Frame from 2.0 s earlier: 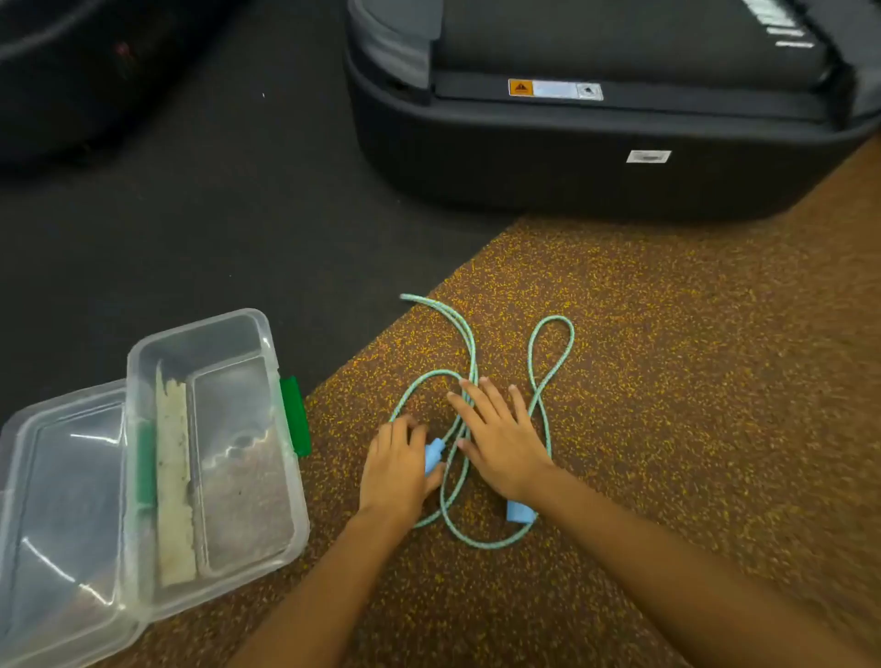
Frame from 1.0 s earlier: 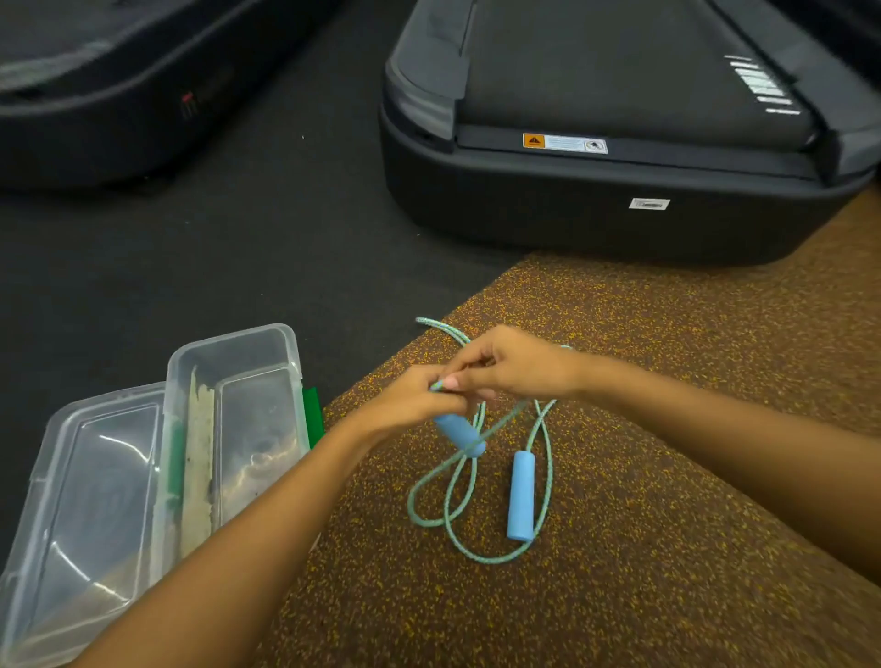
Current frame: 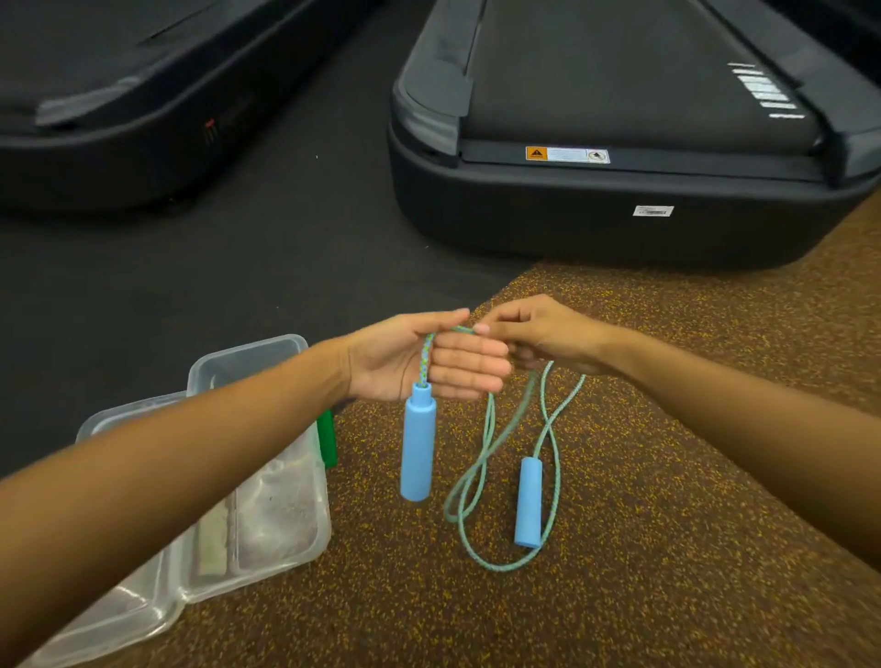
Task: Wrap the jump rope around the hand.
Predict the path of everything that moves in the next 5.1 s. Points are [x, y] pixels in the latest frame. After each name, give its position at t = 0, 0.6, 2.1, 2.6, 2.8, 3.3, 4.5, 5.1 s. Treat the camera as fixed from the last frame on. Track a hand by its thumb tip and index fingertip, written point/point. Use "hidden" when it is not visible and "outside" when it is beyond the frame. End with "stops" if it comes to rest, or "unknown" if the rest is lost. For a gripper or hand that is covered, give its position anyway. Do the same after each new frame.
green jump rope with blue handles: [485, 430] [486, 436] [482, 421] [482, 411] [480, 410] [451, 402] [454, 407] [441, 360]
left hand: [469, 318]/[508, 359] [448, 272]/[497, 313] [437, 289]/[502, 373] [468, 322]/[514, 352] [462, 320]/[509, 348] [408, 256]/[472, 296] [440, 269]/[527, 386] [368, 217]/[483, 285]
right hand: [477, 330]/[473, 343] [468, 385]/[455, 383] [439, 340]/[444, 346] [459, 313]/[445, 320] [458, 313]/[443, 326] [445, 422]/[447, 444] [443, 332]/[449, 327] [460, 344]/[451, 363]

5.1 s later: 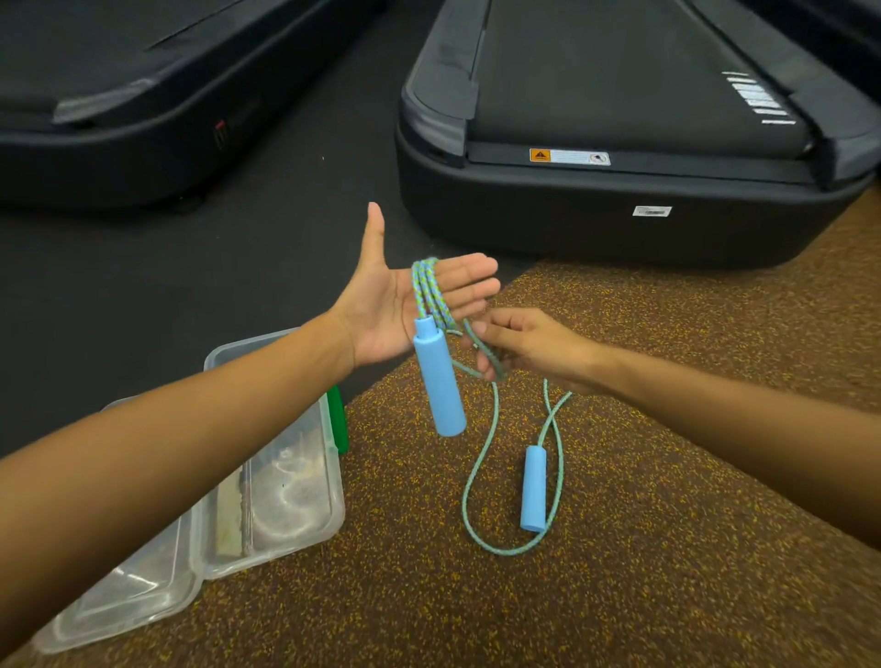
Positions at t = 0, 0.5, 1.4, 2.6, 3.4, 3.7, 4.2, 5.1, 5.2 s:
green jump rope with blue handles: [454, 344] [446, 352] [460, 376] [434, 310] [439, 359] [446, 370] [441, 320] [424, 322] [425, 322]
left hand: [388, 209]/[495, 273] [368, 206]/[472, 268] [442, 244]/[517, 365] [333, 177]/[454, 235] [419, 231]/[492, 346] [438, 238]/[509, 372] [374, 199]/[495, 275] [370, 209]/[454, 295] [377, 212]/[463, 302]
right hand: [471, 330]/[462, 349] [447, 371]/[450, 387] [441, 328]/[461, 326] [453, 361]/[453, 381] [433, 319]/[451, 319] [444, 308]/[463, 301] [468, 319]/[458, 335] [424, 364]/[467, 376] [422, 359]/[447, 362]

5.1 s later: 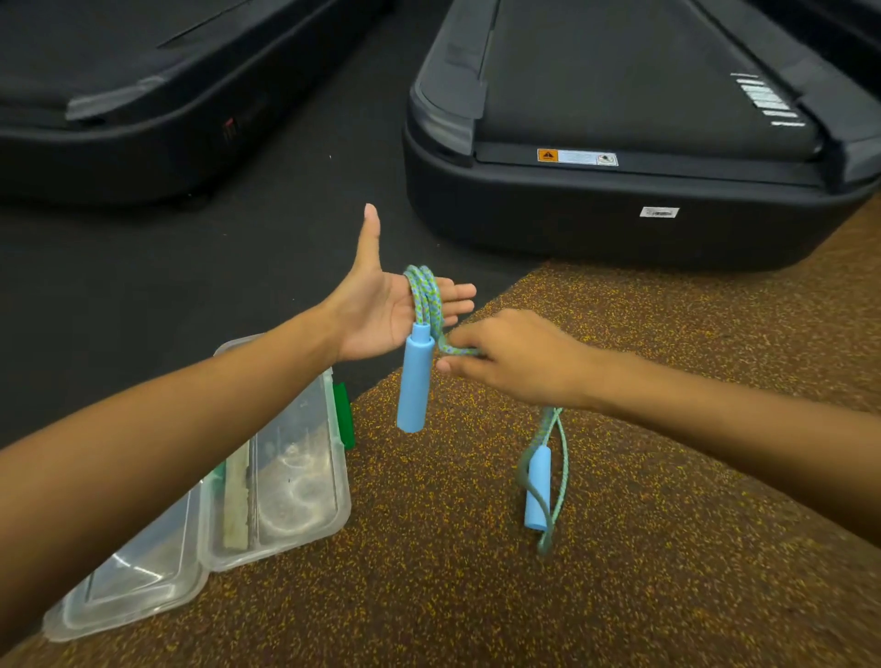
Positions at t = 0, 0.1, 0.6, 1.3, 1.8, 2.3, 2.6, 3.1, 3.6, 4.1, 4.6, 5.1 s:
green jump rope with blue handles: [432, 320] [434, 319] [449, 370] [451, 324] [441, 305] [429, 306] [431, 321] [457, 358] [458, 344] [448, 308] [437, 304] [432, 315]
left hand: [380, 207]/[462, 293] [388, 210]/[471, 301] [439, 239]/[506, 367] [406, 211]/[515, 304] [379, 206]/[478, 265] [371, 210]/[461, 277] [404, 226]/[481, 318] [437, 241]/[511, 355] [428, 231]/[522, 336] [388, 205]/[498, 279] [372, 209]/[470, 276] [399, 222]/[477, 312]
right hand: [433, 361]/[476, 373] [431, 356]/[456, 359] [440, 336]/[460, 329] [483, 320]/[474, 335] [454, 371]/[462, 388] [438, 366]/[465, 373] [435, 322]/[454, 328] [451, 299]/[466, 276] [466, 289]/[476, 310] [471, 331]/[459, 351] [457, 380]/[467, 395] [442, 331]/[457, 345]

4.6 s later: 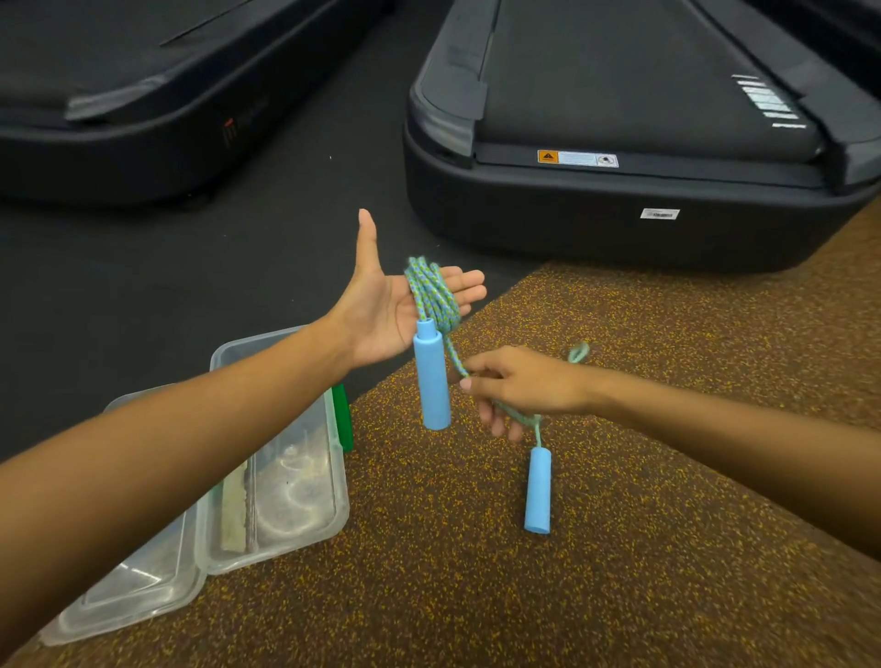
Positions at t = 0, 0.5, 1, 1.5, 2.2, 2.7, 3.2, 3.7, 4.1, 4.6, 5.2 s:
green jump rope with blue handles: [436, 306] [431, 317] [451, 352] [456, 332] [437, 290] [423, 292] [433, 345] [449, 363] [449, 324] [438, 283] [423, 303]
left hand: [371, 210]/[470, 278] [398, 224]/[477, 314] [431, 243]/[498, 348] [426, 222]/[518, 327] [373, 189]/[490, 262] [363, 196]/[457, 271] [422, 246]/[481, 359] [452, 253]/[506, 381] [418, 212]/[515, 317] [364, 190]/[487, 260] [372, 204]/[450, 288]
right hand: [456, 383]/[466, 398] [441, 333]/[456, 348] [452, 308]/[456, 297] [477, 280]/[459, 274] [456, 354]/[452, 373] [433, 360]/[444, 383] [446, 337]/[459, 335] [458, 305]/[472, 297] [483, 301]/[484, 311] [460, 339]/[447, 352] [442, 359]/[433, 366]

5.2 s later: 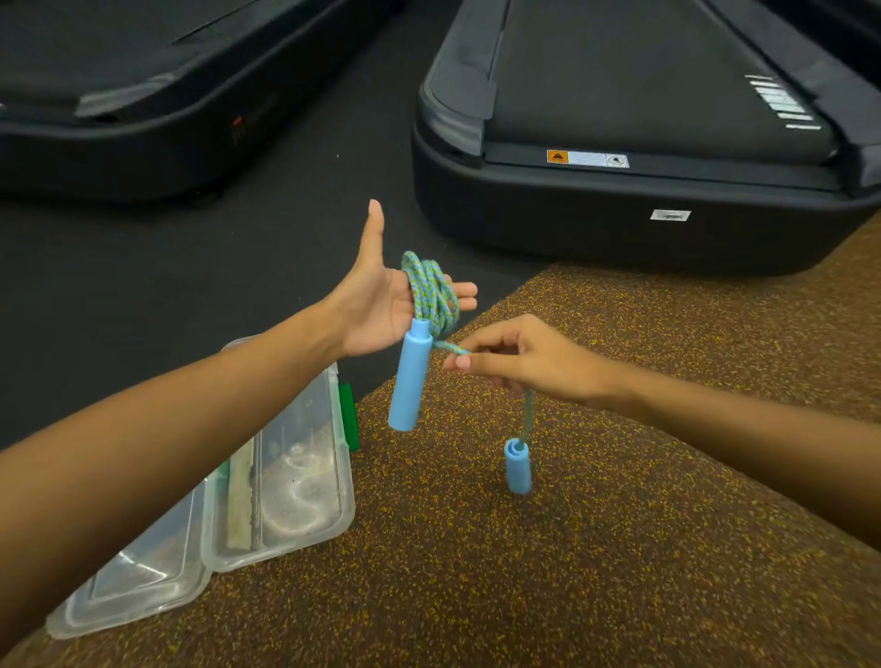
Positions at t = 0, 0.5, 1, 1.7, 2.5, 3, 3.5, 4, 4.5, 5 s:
green jump rope with blue handles: [432, 303] [451, 354] [452, 373] [451, 346] [445, 283] [427, 283] [438, 322] [459, 365] [460, 369] [448, 376]
left hand: [383, 203]/[459, 287] [444, 251]/[498, 366] [458, 267]/[501, 391] [439, 229]/[500, 339] [374, 187]/[490, 254] [350, 194]/[444, 256] [394, 225]/[478, 315] [442, 255]/[511, 372] [483, 273]/[479, 363] [473, 283]/[449, 367]
right hand: [451, 359]/[442, 366] [473, 357]/[480, 350] [471, 352]/[478, 325] [487, 298]/[498, 309] [479, 367]/[459, 350] [489, 349]/[459, 320] [483, 320]/[471, 327] [472, 340]/[453, 319] [478, 344]/[459, 320] [476, 382]/[447, 342]

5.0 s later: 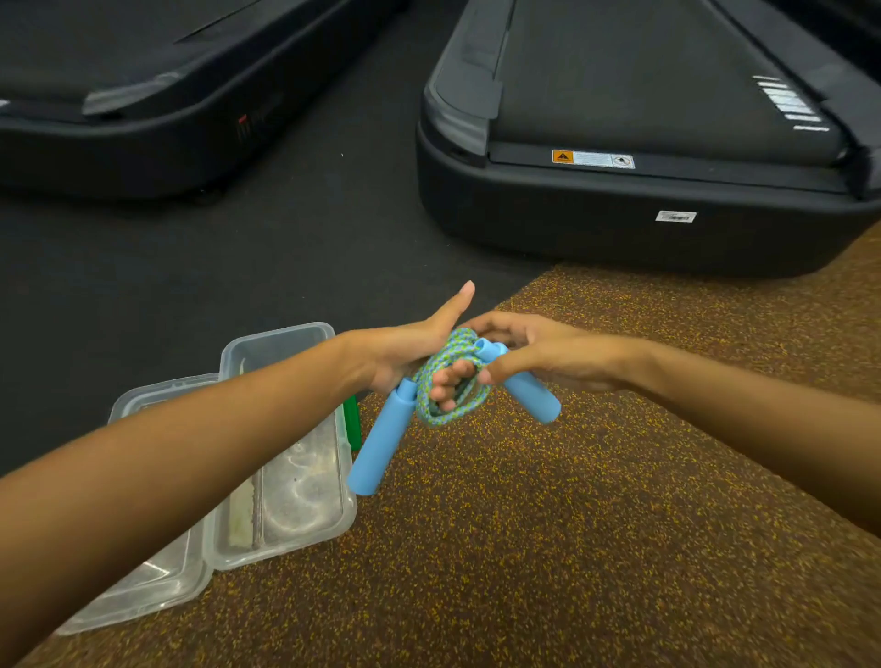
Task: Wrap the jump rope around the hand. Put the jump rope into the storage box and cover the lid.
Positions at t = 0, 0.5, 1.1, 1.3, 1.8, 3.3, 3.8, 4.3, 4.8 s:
green jump rope with blue handles: [452, 376] [448, 383] [471, 384] [476, 378] [414, 357] [289, 443] [280, 443] stops
left hand: [477, 283]/[452, 367] [490, 303]/[466, 374] [478, 331]/[474, 356] [483, 366]/[486, 360] [408, 358]/[423, 337] [270, 435]/[275, 433] [188, 404]/[197, 381] [73, 512]/[68, 486] [80, 496]/[99, 490]
right hand: [480, 383]/[450, 342] [470, 384]/[450, 363] [480, 379]/[462, 368] [483, 372]/[473, 365] [429, 356]/[420, 324] [297, 419]/[311, 401] [267, 395]/[269, 365] [126, 504]/[157, 448] [161, 495]/[199, 443]

